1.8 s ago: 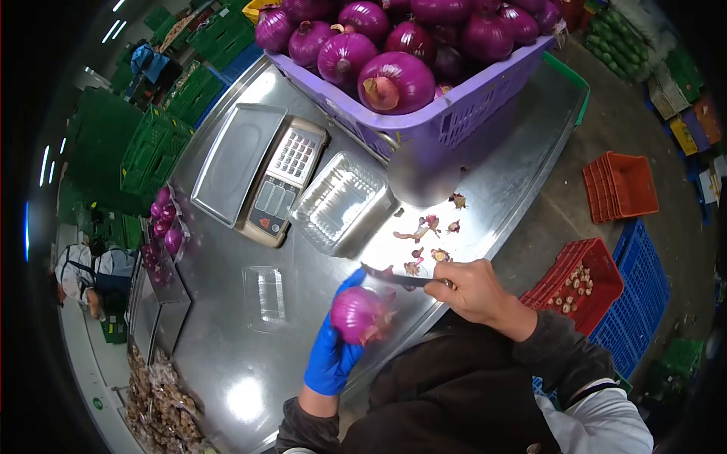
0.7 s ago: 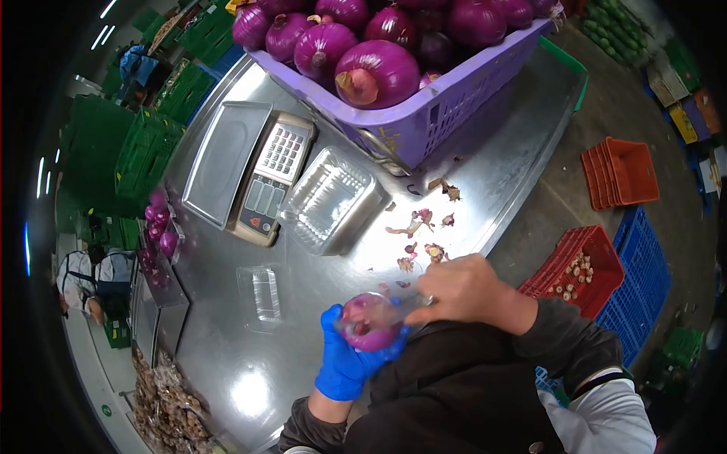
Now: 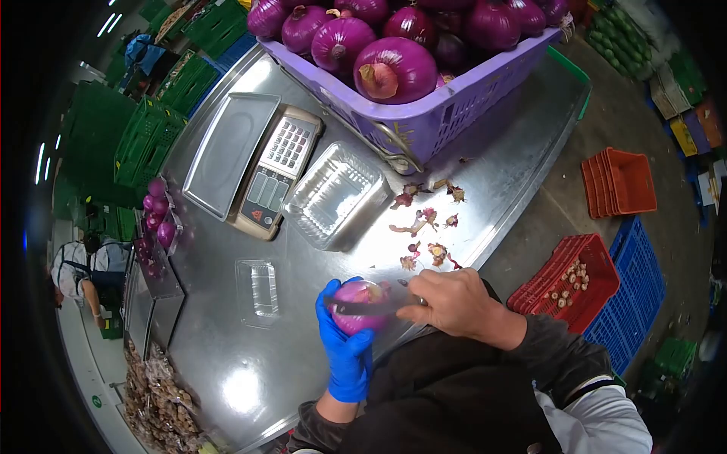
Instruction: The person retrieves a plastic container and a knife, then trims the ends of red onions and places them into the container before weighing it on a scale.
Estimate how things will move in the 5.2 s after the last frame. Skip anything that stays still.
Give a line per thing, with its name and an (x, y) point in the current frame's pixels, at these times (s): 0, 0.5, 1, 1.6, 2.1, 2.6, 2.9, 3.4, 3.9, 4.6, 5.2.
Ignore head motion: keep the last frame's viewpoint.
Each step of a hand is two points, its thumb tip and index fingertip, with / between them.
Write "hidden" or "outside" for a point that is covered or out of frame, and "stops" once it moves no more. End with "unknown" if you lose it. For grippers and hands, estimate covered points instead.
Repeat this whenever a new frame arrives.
small knife: (384, 306) (428, 249) (438, 250) (445, 256) (445, 249) (432, 274) (393, 318) (426, 270) (394, 310) (388, 291) (332, 285)
small red onion: (360, 308) (264, 244) (211, 200) stops
medium red onion: hidden outside outside outside outside (358, 286) (374, 326) (356, 310) (367, 310) (351, 300) (306, 313)
left hand: (370, 331)/(333, 283) (283, 249)/(241, 231) (223, 194)/(197, 194) outside outside (372, 309)/(351, 249) (383, 353)/(375, 289) (352, 328)/(356, 276) (315, 299)/(377, 288) (321, 308)/(346, 275) (307, 333)/(287, 294)
right hand: (403, 317)/(421, 296) (436, 264)/(441, 266) (439, 265)/(443, 266) (441, 273)/(442, 270) (442, 267)/(438, 264) (439, 282)/(449, 275) (410, 325)/(439, 303) (434, 288)/(450, 287) (412, 316)/(441, 293) (402, 300)/(420, 287) (338, 298)/(349, 285)

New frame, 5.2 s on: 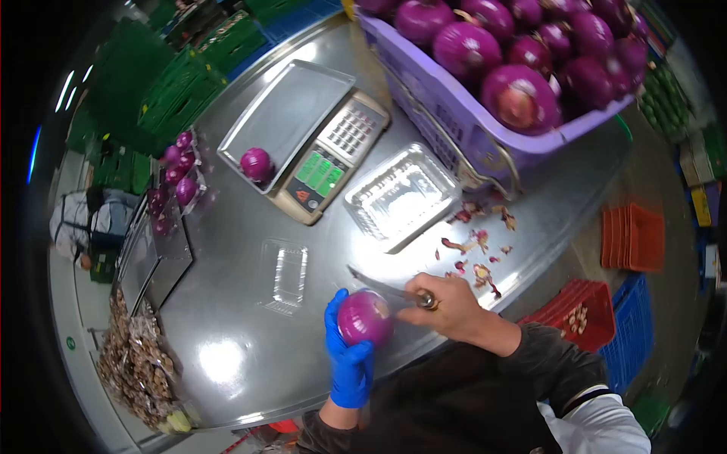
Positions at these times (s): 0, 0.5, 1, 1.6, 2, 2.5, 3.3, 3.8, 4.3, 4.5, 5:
small knife: (395, 293) (239, 158) (256, 265) (323, 290) (321, 290) (340, 304) (485, 321) (459, 325) (491, 303) (517, 297) (527, 288)
small red onion: (257, 165) (248, 166) (263, 267) (217, 238) (199, 215) stops
medium red onion: (365, 319) (267, 311) (275, 297) (202, 245) (186, 225) stops
clear plastic tray: (284, 275) (284, 275) (282, 281) (214, 242) (196, 222) stops
clear plastic tray: (401, 195) (401, 195) (401, 195) (401, 195) (401, 195) (401, 195) (410, 193) (311, 278) (365, 288) stops
left hand: (368, 343)/(339, 293) (288, 313)/(252, 298) (293, 300)/(260, 285) (224, 249)/(201, 235) (217, 224)/(204, 207) (279, 238)/(260, 206) (398, 234)/(394, 225) (333, 292)/(317, 286) (491, 2)/outside outside (552, 21)/outside
right hand: (401, 308)/(411, 296) (246, 182)/(252, 142) (272, 281)/(261, 252) (325, 305)/(328, 291) (324, 308)/(327, 295) (326, 320)/(324, 309) (469, 336)/(467, 326) (461, 336)/(458, 321) (495, 318)/(493, 305) (516, 308)/(511, 298) (524, 301)/(528, 286)

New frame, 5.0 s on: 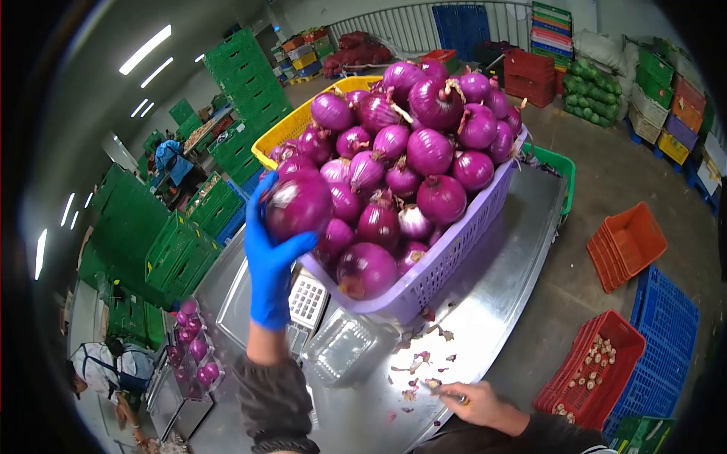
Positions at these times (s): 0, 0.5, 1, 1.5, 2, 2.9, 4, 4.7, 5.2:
small knife: (442, 392) (395, 430) (384, 442) (407, 418) (398, 437) (388, 446) (378, 446) (389, 438) (372, 451)
large dark red onion: (298, 205) (375, 430) (366, 450) (359, 435) (358, 431) (362, 434) (369, 442) (353, 438) (355, 432)
left hand: (313, 240)/(276, 184) (375, 453)/(369, 399) outside/(366, 423) outside/(353, 408) (336, 440)/(348, 404) (372, 452)/(342, 410) outside/(357, 414) (335, 445)/(349, 412) (302, 428)/(357, 414)
right hand: (443, 401)/(441, 390) (411, 434)/(429, 416) (397, 448)/(417, 431) (413, 424)/(429, 416) (407, 444)/(426, 426) (403, 448)/(428, 431) (393, 446)/(417, 430) (396, 445)/(418, 430) (386, 450)/(410, 432)

